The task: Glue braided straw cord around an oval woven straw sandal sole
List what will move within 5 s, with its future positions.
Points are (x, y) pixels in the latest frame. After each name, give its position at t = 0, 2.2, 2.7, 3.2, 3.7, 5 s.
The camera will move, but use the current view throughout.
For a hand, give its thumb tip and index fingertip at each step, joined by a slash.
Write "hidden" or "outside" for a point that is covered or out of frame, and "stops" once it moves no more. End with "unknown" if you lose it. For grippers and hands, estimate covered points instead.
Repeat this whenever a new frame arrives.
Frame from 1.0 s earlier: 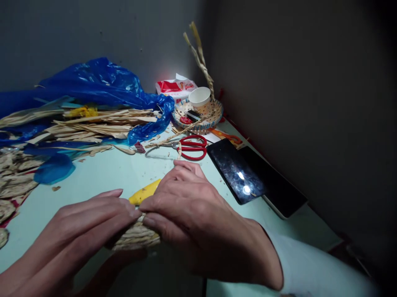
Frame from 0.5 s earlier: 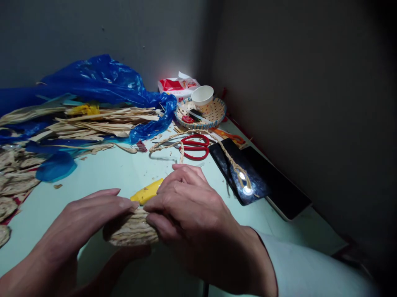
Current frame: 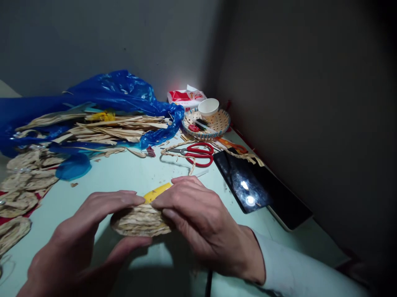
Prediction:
oval woven straw sole: (143, 221) (154, 215) (144, 218) (137, 220) (126, 224) (132, 221)
braided straw cord: (183, 147) (156, 147) (153, 144) (155, 146) (155, 150) (153, 152)
left hand: (143, 228)/(135, 201) (124, 209)/(135, 204) unknown
right hand: (164, 211)/(153, 215) (154, 244)/(154, 206) (156, 242)/(159, 203) (150, 241)/(142, 210) (153, 228)/(139, 216) (154, 222)/(144, 216)

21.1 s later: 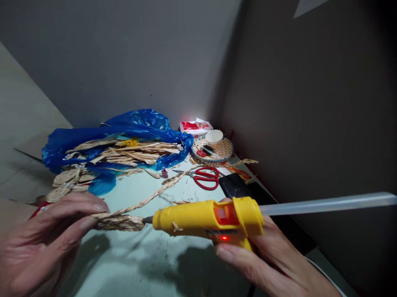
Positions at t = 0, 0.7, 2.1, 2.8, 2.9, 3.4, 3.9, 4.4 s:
oval woven straw sole: hidden (110, 213) (157, 224) (164, 232) (165, 232) (162, 236) (152, 244) (154, 252)
braided straw cord: hidden (170, 176) (178, 178) (182, 177) (182, 176) (180, 176) (180, 178) (187, 186)
yellow hot glue gun: (210, 220) (197, 208) (189, 209) stops
right hand: (216, 247)/(200, 230) (205, 225)/(208, 241) (169, 219)/(171, 240) (179, 216)/(180, 239) (180, 217)/(182, 238) (177, 222)/(180, 245) (189, 210)/(188, 221) (186, 224)/(181, 221)

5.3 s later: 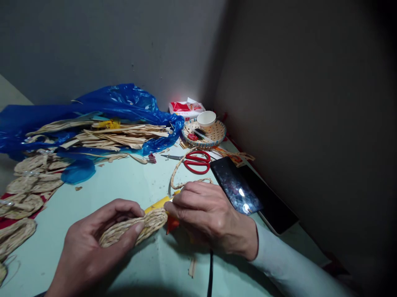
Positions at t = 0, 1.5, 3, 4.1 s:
oval woven straw sole: (134, 229) (106, 135) (73, 154) hidden
braided straw cord: (177, 167) (241, 145) hidden hidden
left hand: (142, 217)/(140, 217) (111, 126)/(114, 121) (86, 130)/(95, 124) unknown
right hand: (172, 217)/(166, 213) (115, 130)/(124, 121) unknown

